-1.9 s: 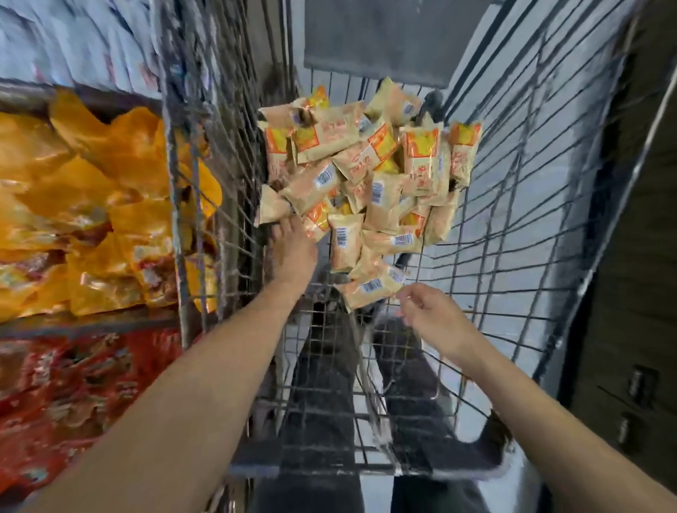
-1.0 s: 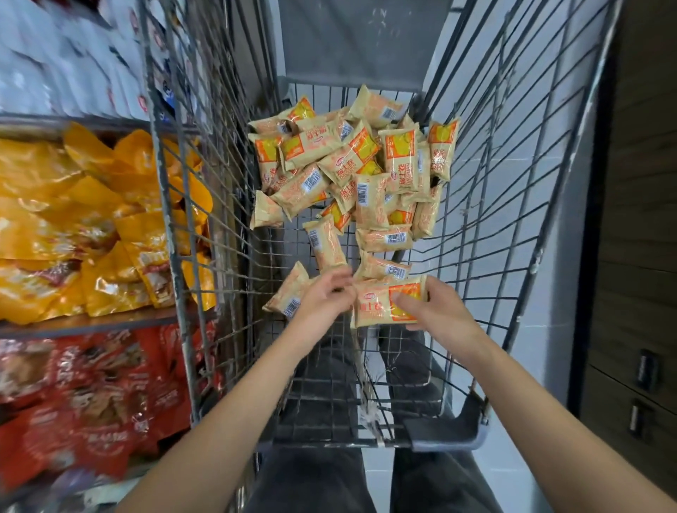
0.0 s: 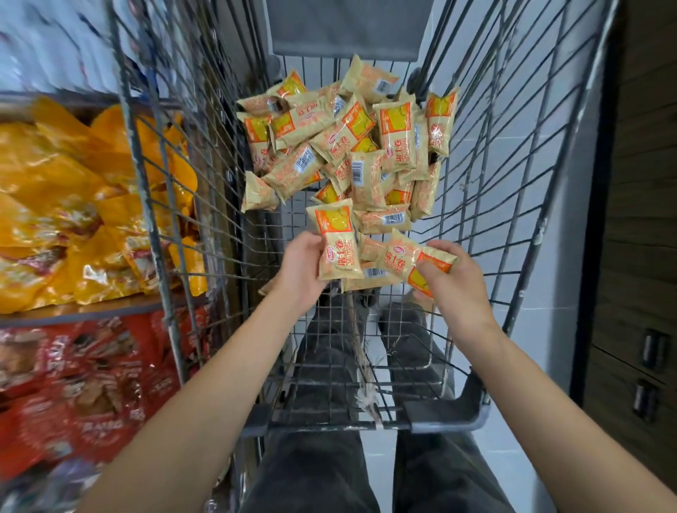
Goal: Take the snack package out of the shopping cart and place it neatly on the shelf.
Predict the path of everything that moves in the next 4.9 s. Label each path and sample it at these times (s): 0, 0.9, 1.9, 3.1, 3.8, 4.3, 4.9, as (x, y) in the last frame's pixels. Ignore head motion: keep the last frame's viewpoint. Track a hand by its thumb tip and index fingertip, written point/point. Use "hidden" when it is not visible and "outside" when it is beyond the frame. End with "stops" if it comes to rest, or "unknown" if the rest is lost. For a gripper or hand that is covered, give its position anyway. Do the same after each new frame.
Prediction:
beige and orange snack package: (417, 263) (409, 301) (425, 307) outside outside hidden hidden
beige and orange snack package: (336, 240) (391, 283) (438, 276) outside outside hidden hidden
beige and orange snack package: (370, 277) hidden (371, 271) outside outside hidden outside
left hand: (322, 237)/(345, 230) (394, 265)/(409, 259) (355, 270)/(359, 261) outside outside unknown
right hand: (419, 258)/(426, 241) (399, 247)/(382, 258) (426, 269)/(433, 266) outside outside unknown

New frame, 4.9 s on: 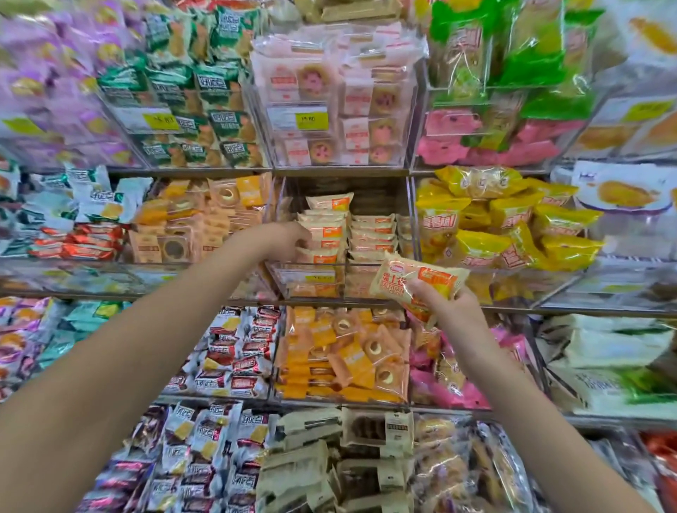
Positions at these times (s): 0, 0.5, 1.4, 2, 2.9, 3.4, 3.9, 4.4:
beige and orange snack package: (417, 304) (407, 282) (364, 218) (382, 208) (380, 214) (381, 210) hidden hidden
beige and orange snack package: (419, 282) (407, 268) (364, 215) (382, 206) (380, 211) (379, 207) (377, 222) hidden
left hand: (301, 256)/(307, 248) (343, 227)/(348, 216) (352, 226)/(354, 202) (371, 216)/(378, 194) (374, 216)/(381, 201) (380, 210)/(383, 199) (368, 388)/(383, 388) outside
right hand: (410, 276)/(422, 279) (399, 264)/(407, 251) (402, 250)/(402, 244) (397, 251)/(402, 253) (397, 249)/(403, 252) (399, 248)/(404, 254) (439, 351)/(431, 341) outside

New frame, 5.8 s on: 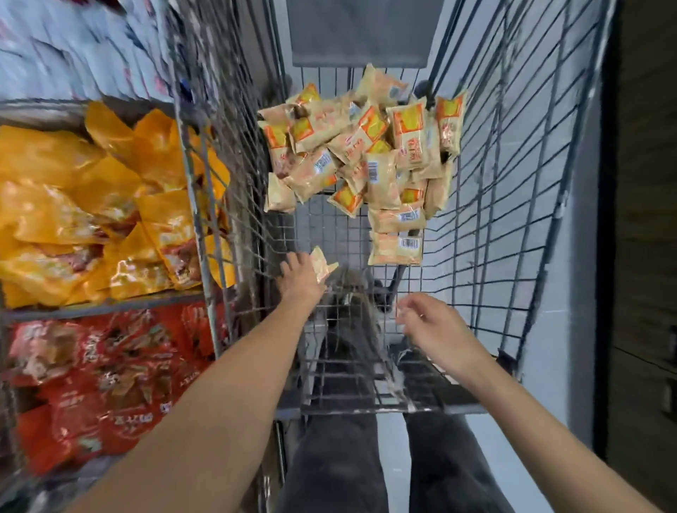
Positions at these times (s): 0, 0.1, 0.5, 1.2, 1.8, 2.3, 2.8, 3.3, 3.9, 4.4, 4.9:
beige and orange snack package: (318, 267) (319, 266) (381, 258) (427, 301) (443, 318) (451, 309) (459, 303) (426, 335) (405, 320) (415, 287) (404, 292)
beige and orange snack package: (396, 249) (396, 249) (396, 249) (396, 249) (401, 251) (406, 271) (399, 292) (437, 315) (441, 315) (439, 286) (430, 295)
left hand: (325, 286)/(302, 255) (321, 284)/(301, 255) (379, 257)/(375, 247) (362, 270)/(369, 265) (393, 265)/(396, 234) (409, 260)/(409, 256) (413, 290)/(419, 279) (439, 286)/(460, 268) (430, 278)/(446, 257) (360, 153)/(353, 131) (354, 143)/(348, 113)
right hand: (402, 307)/(390, 309) (401, 302)/(389, 305) (418, 276)/(407, 273) (415, 294)/(427, 292) (438, 302)/(435, 300) (448, 298)/(443, 290) (454, 293)/(461, 260) (446, 295)/(413, 291) (463, 298)/(403, 295) (414, 288)/(421, 257) (407, 293)/(414, 260)

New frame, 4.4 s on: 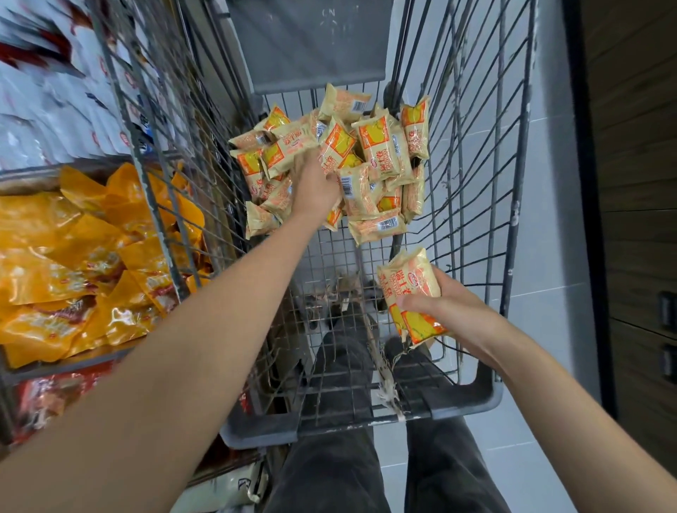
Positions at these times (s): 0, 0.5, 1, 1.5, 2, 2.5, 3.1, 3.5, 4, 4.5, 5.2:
beige and orange snack package: (394, 301) (384, 307) (394, 341) outside outside outside hidden hidden hidden hidden hidden
beige and orange snack package: (416, 297) (409, 306) (429, 358) outside outside hidden hidden hidden hidden hidden hidden
beige and orange snack package: (334, 146) (336, 147) (320, 210) outside outside outside outside outside outside outside outside
left hand: (330, 173)/(321, 152) (325, 162)/(315, 133) (322, 227)/(297, 201) outside outside unknown
right hand: (392, 304)/(397, 270) (385, 310)/(390, 274) (396, 343)/(404, 299) outside outside unknown

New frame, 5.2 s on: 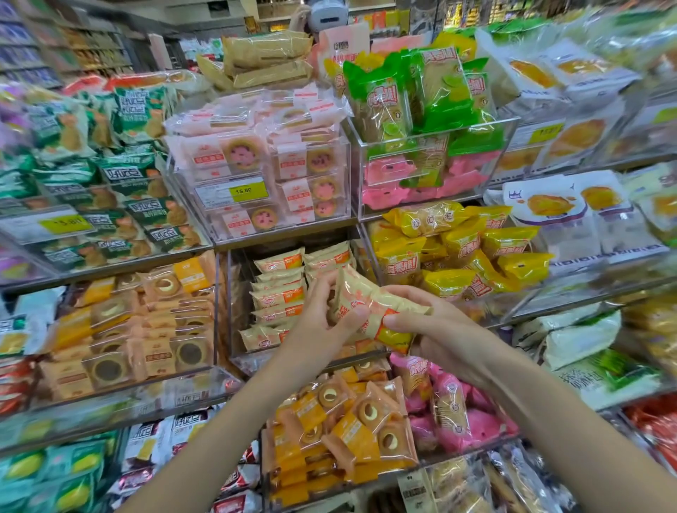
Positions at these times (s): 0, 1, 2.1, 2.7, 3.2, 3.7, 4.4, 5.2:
beige and orange snack package: (370, 317) (331, 296) (351, 302) (347, 272) (351, 294) hidden hidden hidden
beige and orange snack package: (379, 308) (331, 291) (351, 298) (347, 268) (351, 291) hidden hidden hidden
left hand: (371, 303)/(360, 270) (325, 296)/(311, 284) (348, 306)/(347, 285) (346, 276)/(339, 264) (346, 298)/(349, 271) (365, 280)/(363, 276) outside outside
right hand: (381, 326)/(372, 294) (358, 269)/(357, 256) (384, 309)/(383, 304) (383, 308)/(382, 304) (384, 306)/(383, 304) (385, 303)/(382, 293) outside outside

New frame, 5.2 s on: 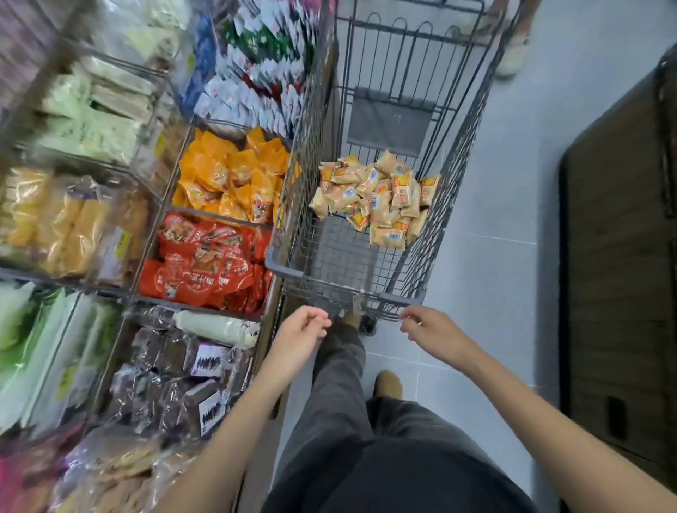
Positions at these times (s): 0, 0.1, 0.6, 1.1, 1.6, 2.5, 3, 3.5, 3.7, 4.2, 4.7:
beige and orange snack package: (345, 175) (345, 175) (345, 175) (353, 170) (402, 187) (414, 214) (413, 229) (407, 228) (410, 226) (409, 238) (408, 235)
beige and orange snack package: (401, 190) (401, 190) (401, 190) (401, 190) (401, 190) (404, 189) (397, 203) (405, 222) (408, 222) (408, 236) (407, 232)
left hand: (318, 315)/(329, 316) (326, 276)/(335, 276) (338, 188)/(341, 181) (353, 181)/(352, 166) (400, 170)/(405, 171) (405, 195)/(402, 176) (393, 193)/(388, 201) (391, 209)/(402, 216) (381, 204)/(388, 204) (392, 203)/(380, 192) (378, 210)/(374, 197)
right hand: (405, 320)/(395, 320) (397, 295)/(388, 296) (390, 230)/(384, 233) (390, 214)/(383, 214) (408, 178)/(394, 178) (412, 205)/(412, 202) (411, 221)/(416, 214) (400, 199)/(412, 204) (406, 201)/(413, 202) (407, 214)/(414, 218) (406, 209)/(413, 211)

